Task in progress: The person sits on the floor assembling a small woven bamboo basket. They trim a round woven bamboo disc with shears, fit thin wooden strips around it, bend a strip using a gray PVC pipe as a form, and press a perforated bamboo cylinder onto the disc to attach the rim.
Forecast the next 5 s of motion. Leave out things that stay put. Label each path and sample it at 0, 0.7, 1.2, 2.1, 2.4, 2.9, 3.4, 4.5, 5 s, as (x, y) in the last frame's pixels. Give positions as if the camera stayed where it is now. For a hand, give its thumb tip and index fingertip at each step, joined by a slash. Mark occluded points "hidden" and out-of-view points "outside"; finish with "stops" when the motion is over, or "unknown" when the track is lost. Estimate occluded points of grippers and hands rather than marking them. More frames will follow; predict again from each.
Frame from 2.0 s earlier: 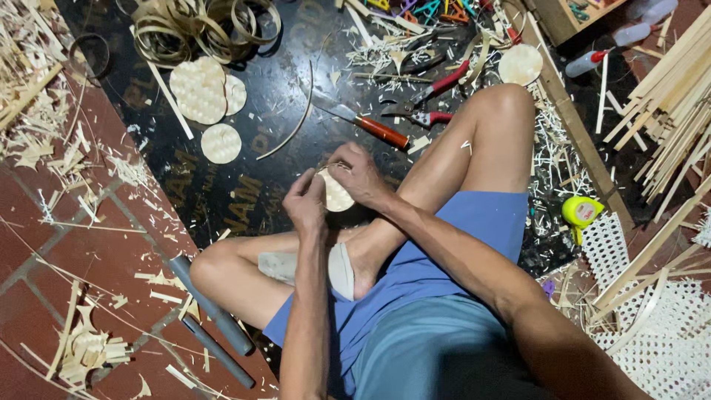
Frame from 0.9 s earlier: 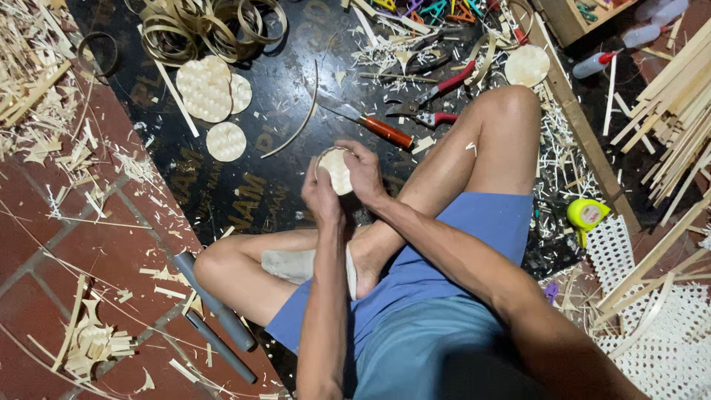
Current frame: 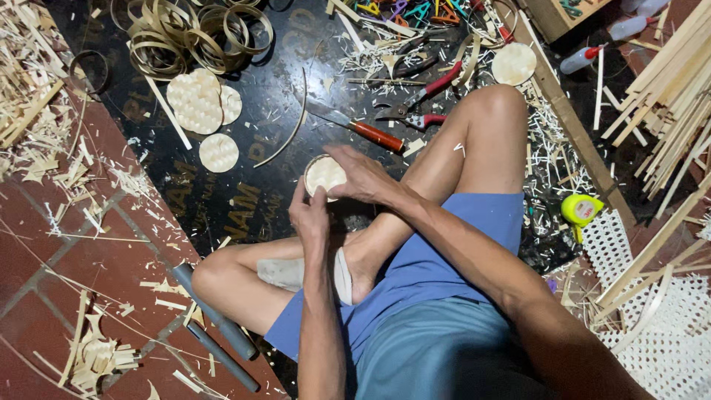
small round bamboo basket with woven disc: (324, 177) (341, 187) (341, 187) (312, 180) (309, 178) (320, 181) stops
thin curved bamboo strip: (299, 122) (299, 122) (299, 122) (299, 122) (299, 122) (303, 145) (331, 213) (311, 246) (278, 253)
dark metal pliers: (413, 64) (413, 64) (413, 64) (413, 64) (413, 64) (413, 64) (413, 64) (413, 64) (394, 57)
left hand: (320, 188)/(305, 175) (331, 212)/(321, 205) (314, 193)/(309, 193) (288, 197)/(278, 189) (274, 193)/(265, 186) (261, 209)/(245, 197) (244, 264)/(224, 251) (190, 281)/(206, 263) (244, 265)/(247, 250)
right hand: (332, 192)/(329, 148) (351, 200)/(352, 188) (344, 190)/(348, 178) (315, 124)/(319, 132) (254, 55)/(263, 50) (288, 85)/(288, 87) (338, 175)/(331, 177) (342, 189)/(334, 203) (415, 54)/(414, 43)

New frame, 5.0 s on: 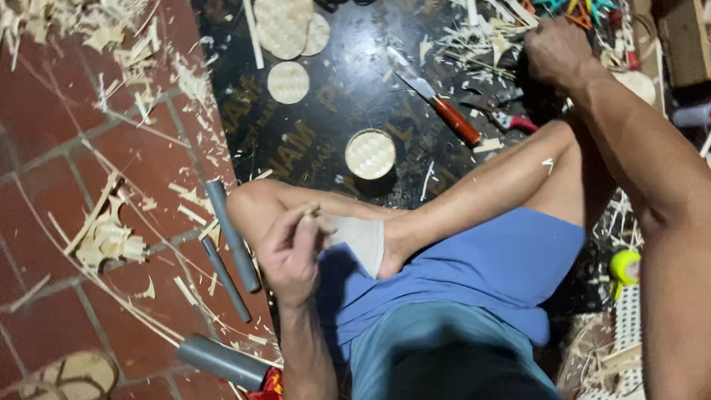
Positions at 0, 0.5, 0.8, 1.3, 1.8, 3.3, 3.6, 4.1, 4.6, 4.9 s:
thin curved bamboo strip: (315, 211) (371, 167) (376, 159) (382, 180) (297, 245) (276, 258) (281, 241) (291, 230) (281, 229) (289, 218)
dark metal pliers: (500, 47) (480, 34) outside (430, 176) (409, 230) (400, 244) (410, 237) (389, 243) (377, 232) (383, 236)
left hand: (307, 218)/(314, 203) (365, 177)/(371, 163) (361, 176)/(367, 164) (352, 211)/(356, 196) (332, 293)/(332, 284) (130, 358)/(134, 343) (305, 315)/(308, 303) (336, 275)/(335, 274) (344, 244)/(342, 240) (354, 240)/(350, 239)
right hand: (536, 53)/(541, 41) (498, 40)/(515, 35) (543, 9)/(549, 10) (419, 208)/(422, 201) (394, 297)/(399, 291) (389, 288)/(380, 287) (397, 296)/(393, 283) (388, 279)/(397, 275) (391, 253)/(394, 236) (397, 254)/(404, 245)

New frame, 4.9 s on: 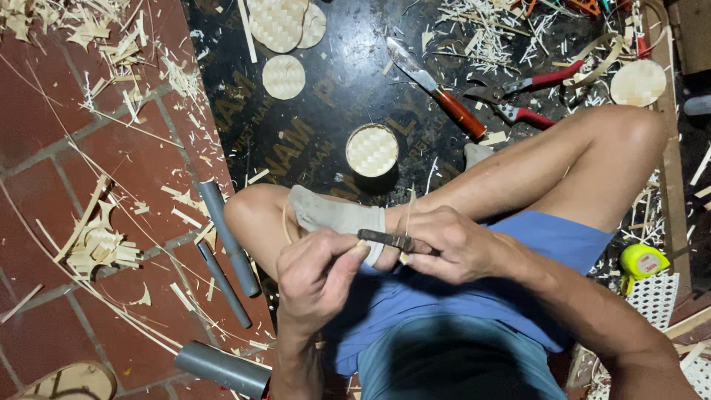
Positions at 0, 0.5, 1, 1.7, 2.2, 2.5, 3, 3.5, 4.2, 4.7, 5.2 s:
small round bamboo basket with woven disc: (372, 150) (372, 150) (372, 150) (380, 144) (385, 134) (385, 134) (385, 134) (392, 135) (388, 122) (380, 118) (391, 109)
thin curved bamboo strip: (286, 222) (285, 183) (352, 146) (439, 108) (444, 126) (411, 145) (391, 137) (459, 113) (402, 129) (381, 97) (392, 88)
dark metal pliers: (389, 240) (448, 29) (472, 46) stops
left hand: (360, 248)/(356, 246) (222, 256)/(235, 235) (231, 180)/(241, 179) (352, 146)/(350, 146) (355, 132)/(358, 113) (310, 174)/(318, 158) (357, 176)/(362, 163) (371, 127)/(368, 118) (373, 175)/(376, 166) (373, 154)/(373, 148) (386, 133)/(387, 132)
right hand: (408, 261)/(416, 251) (451, 46)/(460, 40) (447, 94)/(427, 92) (591, 93)/(565, 96) (557, 85)/(537, 100) (508, 78)/(488, 92) (430, 153)/(426, 148) (558, 106)/(533, 112) (436, 158)/(432, 152) (396, 157)/(393, 145) (408, 144)/(402, 136)

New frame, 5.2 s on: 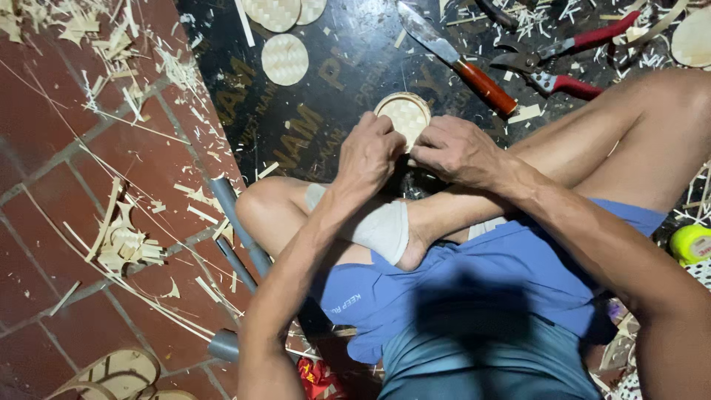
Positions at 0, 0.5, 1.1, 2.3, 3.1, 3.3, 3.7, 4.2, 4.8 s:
small round bamboo basket with woven disc: (402, 120) (381, 111) (381, 102) (396, 102) (415, 129) (424, 138) (417, 125) stops
thin curved bamboo strip: (402, 96) (376, 87) (371, 79) (386, 81) (421, 103) (442, 93) (372, 114) (286, 145) (282, 153)
red-handled pruning shears: (550, 68) (550, 68) (550, 68) (550, 68) (550, 68) (550, 68) (550, 68) (539, 64) (454, 184)
left hand: (397, 148)/(398, 147) (363, 149)/(370, 140) (359, 138)/(363, 133) (387, 139)/(382, 134) (405, 163)/(408, 161) (422, 174)/(417, 172) (407, 174)/(411, 170) (340, 177)/(336, 166) (365, 205)/(357, 193)
right hand: (424, 160)/(416, 152) (389, 140)/(388, 134) (401, 132)/(392, 126) (416, 126)/(414, 120) (482, 111)/(477, 104) (527, 73)/(512, 69) (454, 15)/outside (545, 99)/(558, 54) (455, 219)/(418, 162)

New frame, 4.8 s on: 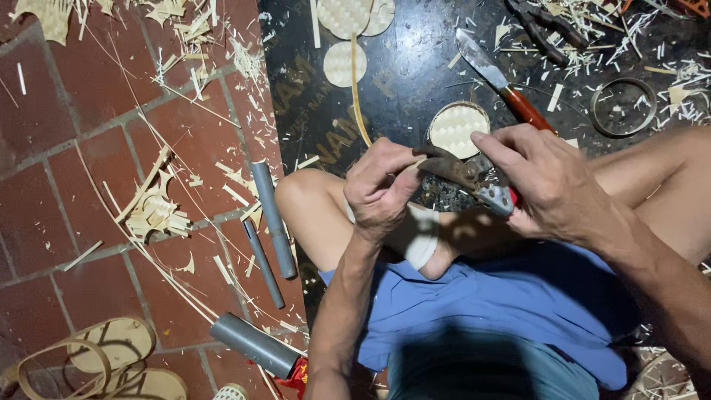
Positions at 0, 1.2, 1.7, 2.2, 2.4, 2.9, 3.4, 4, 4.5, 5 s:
small round bamboo basket with woven disc: (459, 131) (459, 131) (459, 131) (460, 121) (459, 118) (456, 107) (455, 101) (465, 105) stops
thin curved bamboo strip: (357, 106) (466, 124) (506, 107) (477, 83) (474, 80) (467, 71) (467, 57) (480, 62) stops
red-handled pruning shears: (489, 191) (558, 91) stops
left hand: (422, 168)/(417, 155) (375, 182)/(394, 176) (441, 160)/(443, 154) (457, 143)/(460, 135) (460, 135)/(461, 130) (452, 131)/(455, 125) (455, 119)/(458, 111) (465, 123)/(466, 117) (469, 125)/(467, 121) (471, 116)/(465, 115)
right hand: (502, 203)/(480, 135) (551, 74)/(536, 58) (601, 83)/(583, 84) (488, 157)/(492, 142) (479, 148)/(481, 136) (469, 114)/(476, 115) (467, 103)/(474, 99) (498, 122)/(486, 114) (498, 123)/(491, 115) (492, 118)/(494, 111)

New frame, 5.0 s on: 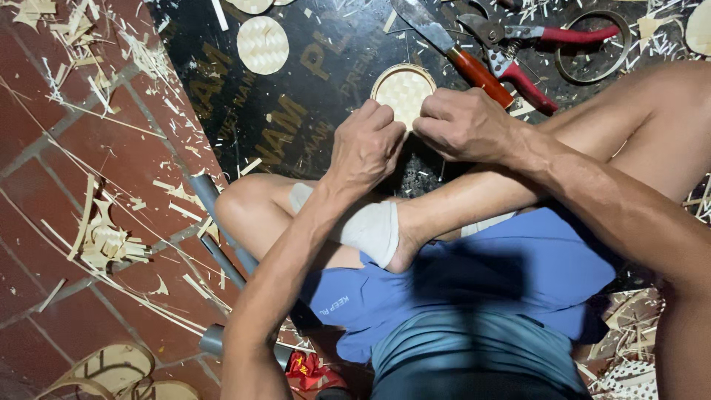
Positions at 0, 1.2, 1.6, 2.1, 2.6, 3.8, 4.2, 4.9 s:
small round bamboo basket with woven disc: (403, 96) (405, 100) (402, 97) (407, 100) (405, 98) (401, 124) (405, 114) (398, 112)
thin curved bamboo strip: (402, 68) (405, 73) (402, 71) (406, 70) (404, 70) (401, 96) (402, 84) (397, 80)
left hand: (401, 136)/(394, 138) (400, 137)/(407, 131) (395, 133)/(403, 119) (385, 164)/(394, 131) (396, 146)/(411, 125) (393, 173)/(406, 156) (385, 161)/(405, 141) (393, 160)/(367, 82)
right hand: (426, 134)/(426, 128) (421, 134)/(428, 116) (417, 129)/(429, 115) (422, 128)/(435, 114) (422, 132)/(430, 117) (429, 141)/(428, 130) (442, 122)/(429, 104) (423, 135)/(411, 78)

